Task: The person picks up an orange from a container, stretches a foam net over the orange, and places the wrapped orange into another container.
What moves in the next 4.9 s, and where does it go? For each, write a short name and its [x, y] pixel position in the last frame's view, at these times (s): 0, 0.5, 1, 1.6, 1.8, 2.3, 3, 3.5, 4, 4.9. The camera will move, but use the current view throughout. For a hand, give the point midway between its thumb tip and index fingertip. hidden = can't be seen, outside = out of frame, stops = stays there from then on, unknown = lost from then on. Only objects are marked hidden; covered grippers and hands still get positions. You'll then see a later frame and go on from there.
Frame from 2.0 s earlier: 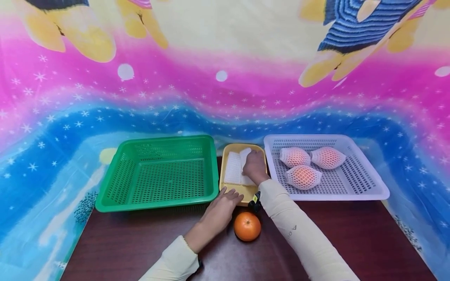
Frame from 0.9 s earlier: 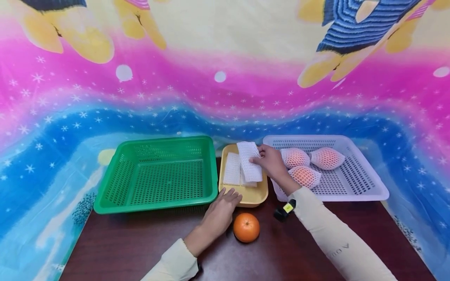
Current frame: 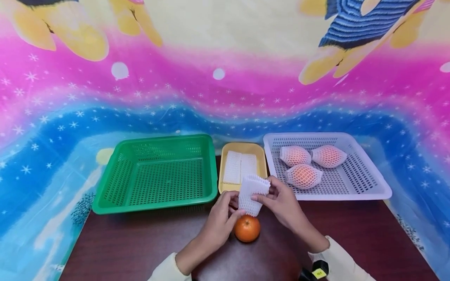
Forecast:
white foam net sleeve: [252, 195] [245, 198] [246, 203] [246, 208] [246, 209] [246, 205] [246, 206] [247, 210] [247, 223] [247, 224]
left hand: [246, 203] [242, 206] [245, 213] [244, 219] [246, 219] [247, 217] [248, 217] [246, 219] [245, 227] [246, 224]
right hand: [257, 193] [257, 204] [257, 211] [254, 218] [253, 219] [253, 218] [253, 220] [256, 218] [255, 227] [253, 227]

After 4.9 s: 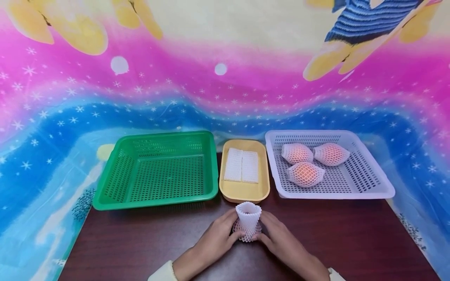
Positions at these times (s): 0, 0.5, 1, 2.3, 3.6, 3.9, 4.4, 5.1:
orange: [248, 226] [247, 226] [247, 225] [247, 225] [247, 226] [248, 218] [250, 208] [250, 204]
white foam net sleeve: [248, 222] [247, 227] [247, 227] [247, 227] [247, 229] [248, 222] [250, 212] [250, 207]
left hand: [247, 222] [244, 224] [246, 222] [249, 222] [246, 224] [249, 215] [248, 199] [250, 199]
right hand: [254, 225] [255, 226] [255, 225] [253, 224] [252, 226] [254, 220] [259, 204] [258, 201]

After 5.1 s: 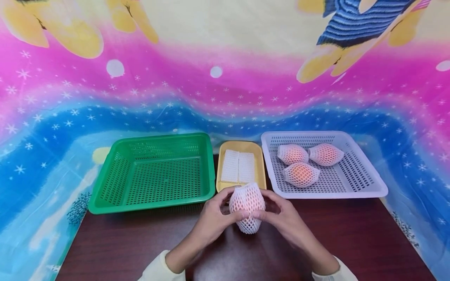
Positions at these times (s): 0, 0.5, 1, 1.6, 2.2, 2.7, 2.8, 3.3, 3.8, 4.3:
orange: [247, 205] [248, 200] [249, 202] [252, 206] [330, 158] [338, 171] stops
white foam net sleeve: [247, 208] [247, 203] [249, 205] [252, 207] [326, 156] [336, 171] [334, 172] stops
left hand: [247, 199] [244, 194] [246, 198] [250, 203] [281, 199] [293, 196] stops
right hand: [255, 201] [257, 199] [255, 202] [256, 207] [329, 161] [342, 173] stops

